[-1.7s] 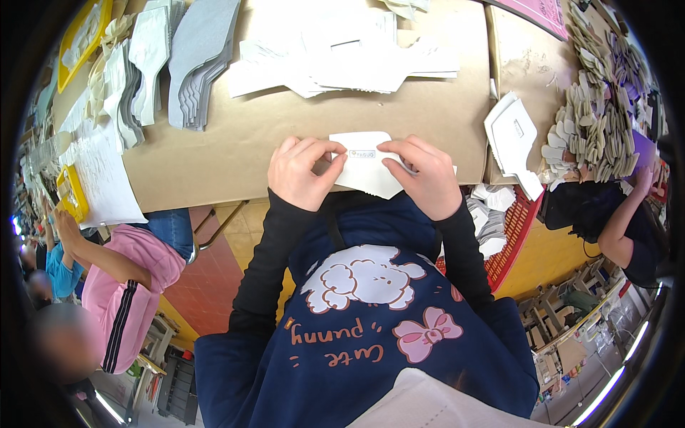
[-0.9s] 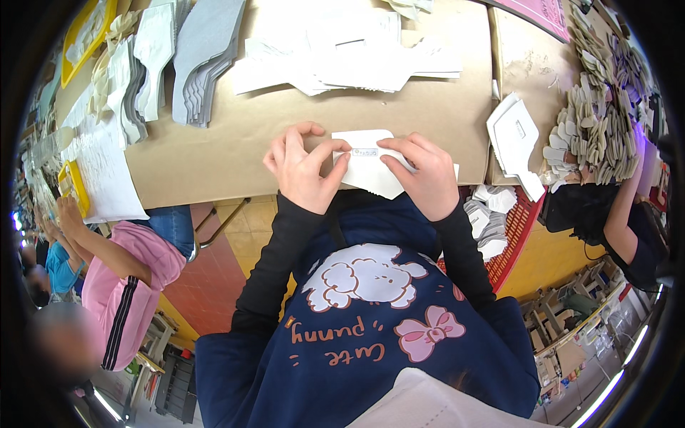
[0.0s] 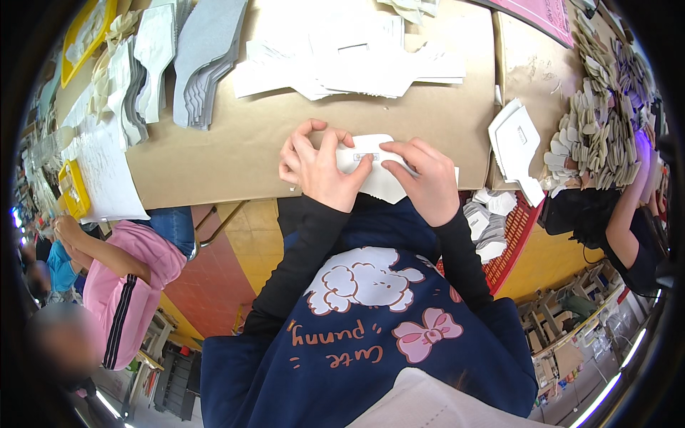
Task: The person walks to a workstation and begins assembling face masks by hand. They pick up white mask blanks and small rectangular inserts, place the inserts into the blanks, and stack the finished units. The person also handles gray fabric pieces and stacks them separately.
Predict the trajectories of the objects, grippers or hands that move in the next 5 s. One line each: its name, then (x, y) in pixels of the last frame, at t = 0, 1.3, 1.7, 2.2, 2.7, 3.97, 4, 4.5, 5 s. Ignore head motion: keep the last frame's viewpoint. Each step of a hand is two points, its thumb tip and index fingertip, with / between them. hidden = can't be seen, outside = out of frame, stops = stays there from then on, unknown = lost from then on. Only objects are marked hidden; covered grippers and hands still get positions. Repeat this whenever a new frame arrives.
white slotted panel: (375, 168) (366, 166) (365, 161) (375, 169) (508, 135) (527, 154) stops
small printed label: (366, 157) (359, 160) (361, 151) (448, 138) (516, 133) (530, 146) stops
small printed label: hidden hidden hidden hidden hidden (368, 6) (367, 7) (367, 35) (397, 142)
left hand: (365, 159)/(351, 149) (346, 162)/(335, 136) (345, 156)/(333, 130) (343, 157)/(335, 152) (323, 110)/(321, 76) outside (353, 0)/outside (324, 32)/(339, 26) (381, 147)/(387, 126)
right hand: (387, 165)/(387, 148) (366, 160)/(356, 147) (384, 158)/(378, 143) (394, 166)/(398, 152) (524, 153)/(528, 144) (403, 37)/(398, 12) (394, 27)/(389, 4) (408, 37)/(412, 8) (417, 147)/(417, 135)

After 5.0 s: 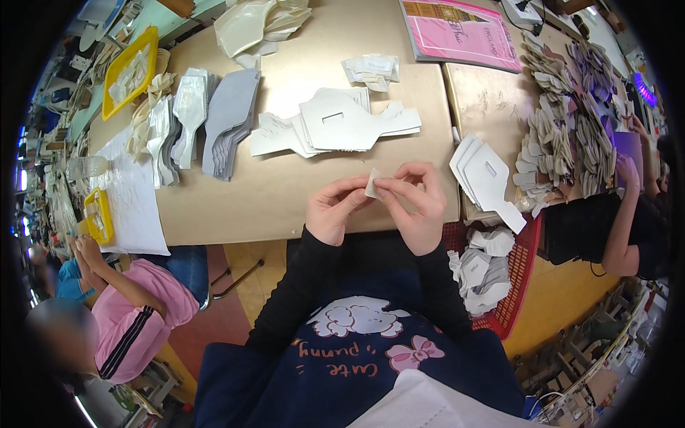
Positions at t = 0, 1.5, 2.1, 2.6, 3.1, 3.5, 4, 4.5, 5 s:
white slotted panel: (338, 121) (338, 121) (338, 121) (338, 121) (338, 121) (337, 124) (406, 180) (370, 216) (364, 208)
small printed label: (371, 185) (389, 199) (404, 184) (397, 186) (375, 207) (365, 200) (360, 197) (357, 191) (357, 191)
left hand: (360, 191)/(364, 175) (372, 209)/(377, 200) (387, 206)/(392, 183) (398, 217)/(396, 188) (370, 197)/(366, 190) (366, 226)/(370, 199) (358, 202)/(359, 179) (343, 204)/(335, 189) (347, 206)/(339, 201)
right hand: (387, 187)/(383, 176) (398, 203)/(399, 200) (406, 211)/(407, 185) (408, 204)/(408, 191) (390, 145)/(387, 130) (362, 124)/(366, 107) (435, 177)/(436, 164) (395, 213)/(395, 197) (388, 206)/(389, 199)

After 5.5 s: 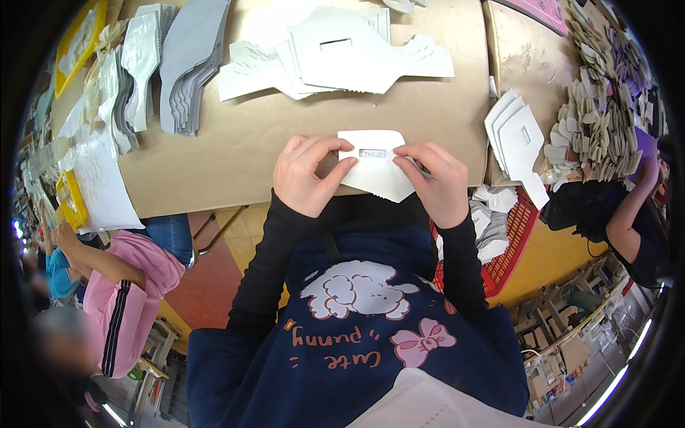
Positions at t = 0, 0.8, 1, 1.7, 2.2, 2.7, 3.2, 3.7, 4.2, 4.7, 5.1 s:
white slotted panel: (375, 164) (374, 163) (373, 164) (372, 164) (371, 162) (368, 161) (374, 161) (511, 130) (517, 136) stops
small printed label: (372, 153) (372, 153) (373, 152) (372, 154) (369, 153) (365, 153) (369, 154) (516, 122) stops
small printed label: hidden hidden hidden hidden hidden hidden hidden hidden (402, 5) (417, 17) (433, 13)
bunch of small labels: (402, 4) (402, 4) (402, 4) (402, 4) (402, 4) (402, 4) (402, 4) (402, 4) outside outside outside
left hand: (349, 160)/(345, 148) (348, 159)/(348, 149) (347, 159)/(349, 149) (346, 159)/(345, 149) (347, 160)/(345, 150) (344, 155)/(338, 146) (344, 158)/(333, 144) (354, 88)/(354, 72) (359, 90)/(355, 67) (390, 49)/(380, 11) outside
right hand: (400, 160)/(402, 151) (399, 160)/(399, 151) (398, 160)/(396, 149) (395, 161)/(391, 146) (383, 161)/(382, 143) (367, 160)/(364, 141) (393, 157)/(403, 141) (531, 140)/(544, 129) (408, 26)/(410, 5) (428, 22)/(424, 14) (449, 17)/(445, 12)

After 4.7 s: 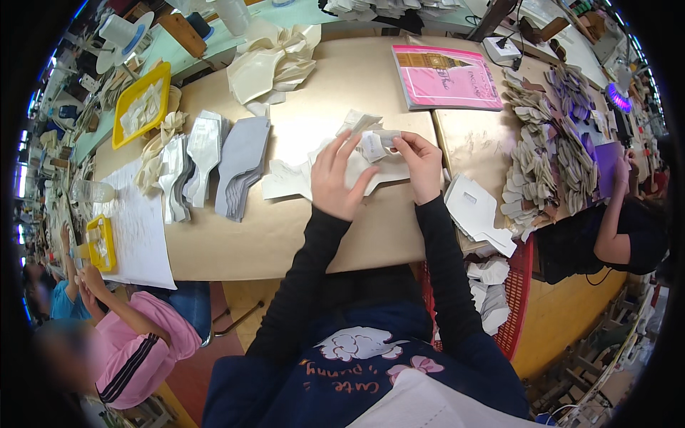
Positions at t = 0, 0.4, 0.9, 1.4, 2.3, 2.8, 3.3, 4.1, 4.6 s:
small printed label: (387, 138) (399, 132) (402, 125) (376, 157) (360, 225) (381, 224) (378, 235) (379, 243) (370, 236)
bunch of small labels: (364, 133) (360, 128) (370, 117) (359, 125) stops
left hand: (370, 165)/(361, 141) (341, 129)/(341, 118) (388, 143)/(377, 127) (368, 160)/(363, 150) (349, 223)/(351, 217) (378, 239)/(373, 234) (367, 238)/(368, 236) (364, 240)/(367, 224) (361, 248)/(362, 231)
right hand: (394, 140)/(392, 134) (409, 133)/(408, 128) (415, 133)/(414, 125) (393, 150)/(389, 144) (384, 224)/(377, 219) (384, 233)/(379, 233) (384, 235)/(383, 235) (395, 237)/(391, 238) (378, 248)/(374, 229)

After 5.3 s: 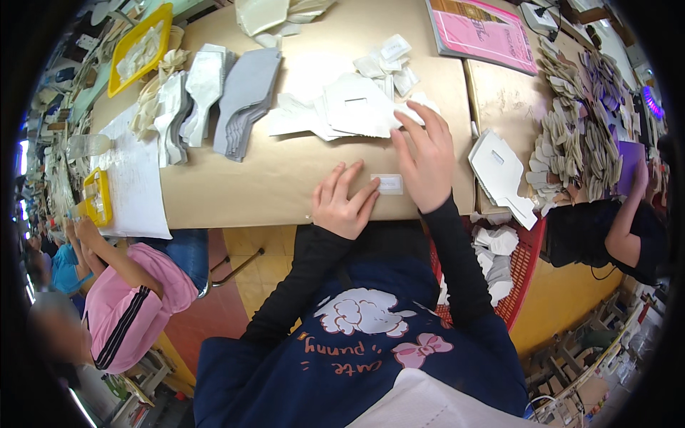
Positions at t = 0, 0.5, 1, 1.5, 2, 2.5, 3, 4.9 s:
white slotted panel: (360, 105) (367, 105) (428, 145) (387, 193) (389, 195) (388, 195) (388, 195) (388, 204)
small printed label: (387, 184) (400, 179) (396, 184) (386, 186) (386, 186) (386, 186) (386, 186) (385, 198)
left hand: (372, 193)/(374, 182) (382, 203)/(390, 185) (374, 213)/(382, 190) (362, 195)/(362, 186) (367, 195)/(367, 189) (367, 194)/(367, 188) (366, 193)/(366, 188) (372, 195)/(362, 179)
right hand: (395, 136)/(402, 118) (393, 119)/(399, 101) (455, 151)/(460, 142) (410, 192)/(411, 179) (413, 195)/(413, 186) (412, 194)/(412, 185) (411, 195)/(411, 186) (408, 198)/(411, 191)

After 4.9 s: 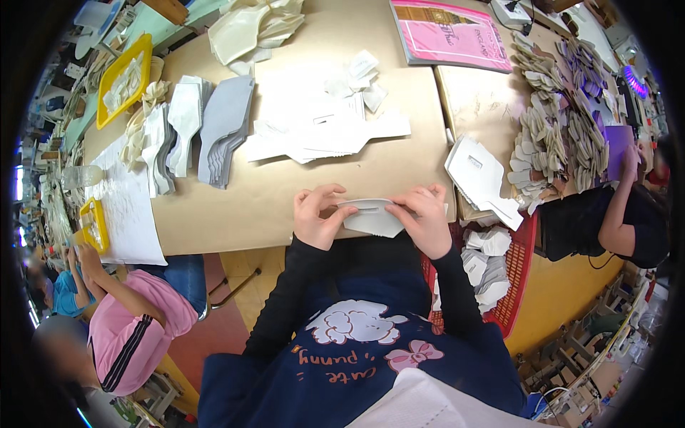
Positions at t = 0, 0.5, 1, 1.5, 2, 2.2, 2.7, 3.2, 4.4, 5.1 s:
white slotted panel: (370, 215) (475, 160) stops
white slotted panel: (330, 125) (330, 125) (330, 125) (330, 125) (330, 125) (330, 125) (329, 121) (372, 169) (355, 209) (356, 208)
small printed label: (366, 210) (474, 148) stops
small printed label: (374, 97) (374, 97) (383, 90) (364, 193) (350, 199) stops
left hand: (353, 208)/(342, 193) (338, 172)/(336, 147) (341, 174)/(337, 149) (349, 190)/(338, 163) (338, 204)/(335, 190) (334, 210)/(338, 198) (338, 215)/(342, 208) stops
right hand: (388, 208)/(391, 201) (482, 156)/(494, 134) (370, 122)/(382, 97) (395, 206)/(376, 194) (367, 223)/(362, 200) (379, 207)/(376, 193) (357, 133)/(362, 111) (399, 175)/(400, 164) (382, 212)/(378, 198) (382, 208)/(378, 195)

